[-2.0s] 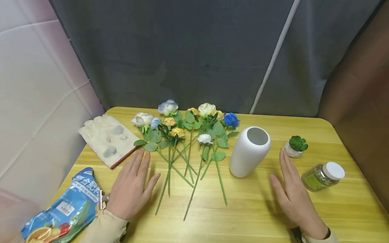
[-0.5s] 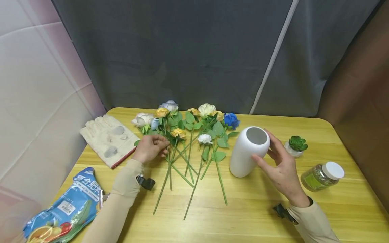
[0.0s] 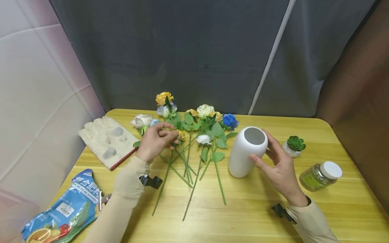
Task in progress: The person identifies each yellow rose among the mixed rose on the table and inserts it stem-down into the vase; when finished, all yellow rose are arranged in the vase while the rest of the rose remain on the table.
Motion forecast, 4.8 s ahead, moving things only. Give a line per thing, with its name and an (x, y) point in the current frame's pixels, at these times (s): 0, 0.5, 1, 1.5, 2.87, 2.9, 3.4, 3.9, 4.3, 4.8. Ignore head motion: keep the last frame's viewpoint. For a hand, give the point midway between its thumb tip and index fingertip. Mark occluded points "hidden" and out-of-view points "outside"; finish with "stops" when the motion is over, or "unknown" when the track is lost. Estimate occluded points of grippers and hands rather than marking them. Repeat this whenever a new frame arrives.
yellow rose: (164, 99) (168, 79) (161, 68) (171, 68) (258, 109) stops
left hand: (169, 131) (185, 115) (192, 99) (201, 99) (240, 126) (240, 126) (234, 125) (178, 134) (162, 154) (164, 160)

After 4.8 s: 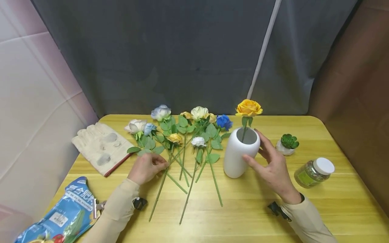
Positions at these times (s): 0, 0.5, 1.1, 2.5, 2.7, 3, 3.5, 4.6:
yellow rose: (175, 138) (176, 139) (173, 136) (173, 101) (174, 96) (169, 90) (161, 87) (152, 82)
left hand: (159, 164) (160, 165) (159, 164) (178, 135) (182, 132) (185, 125) (187, 118) (186, 107)

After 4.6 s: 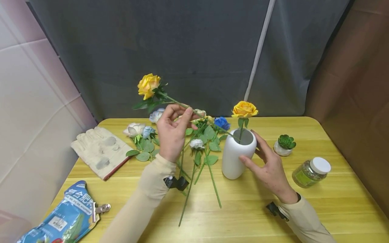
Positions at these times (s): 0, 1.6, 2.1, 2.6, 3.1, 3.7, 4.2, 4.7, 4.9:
yellow rose: (149, 86) (228, 95) (231, 101) stops
yellow rose: (210, 119) (210, 119) (210, 119) (210, 119) (210, 119) (210, 119) (208, 120) (196, 107) (181, 98)
left hand: (183, 110) (227, 128) (226, 129) (222, 131) (189, 137) (178, 146) (178, 147) (173, 143) (173, 140)

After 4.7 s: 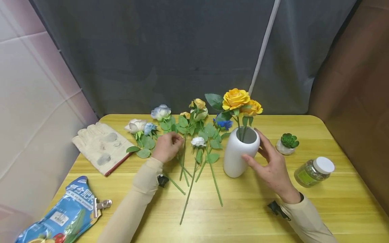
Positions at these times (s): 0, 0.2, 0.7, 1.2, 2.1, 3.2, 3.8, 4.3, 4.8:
yellow rose: (199, 105) (184, 95) (154, 93) (152, 91) (147, 75) (141, 63) (167, 63) (192, 73) (201, 79)
left hand: (174, 140) (174, 138) (172, 131) (172, 130) (180, 124) (189, 114) (207, 115) (220, 123) (224, 125)

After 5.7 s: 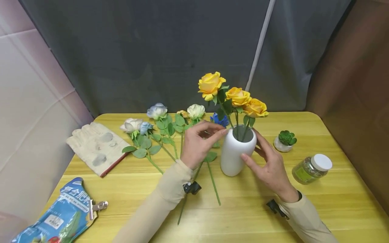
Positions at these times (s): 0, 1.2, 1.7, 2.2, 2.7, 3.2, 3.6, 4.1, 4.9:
yellow rose: (182, 114) (182, 114) (182, 114) (182, 112) (172, 101) (160, 90) (156, 84) (148, 69) (142, 55)
left hand: (216, 130) (175, 146) (177, 147) (174, 146) (175, 141) (175, 133) (176, 131) (180, 126) (189, 116)

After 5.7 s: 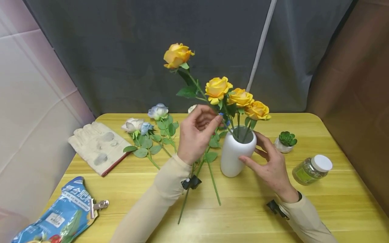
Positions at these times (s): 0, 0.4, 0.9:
yellow rose: (177, 56) (196, 71) (187, 80)
left hand: (211, 117) (221, 126) (218, 124)

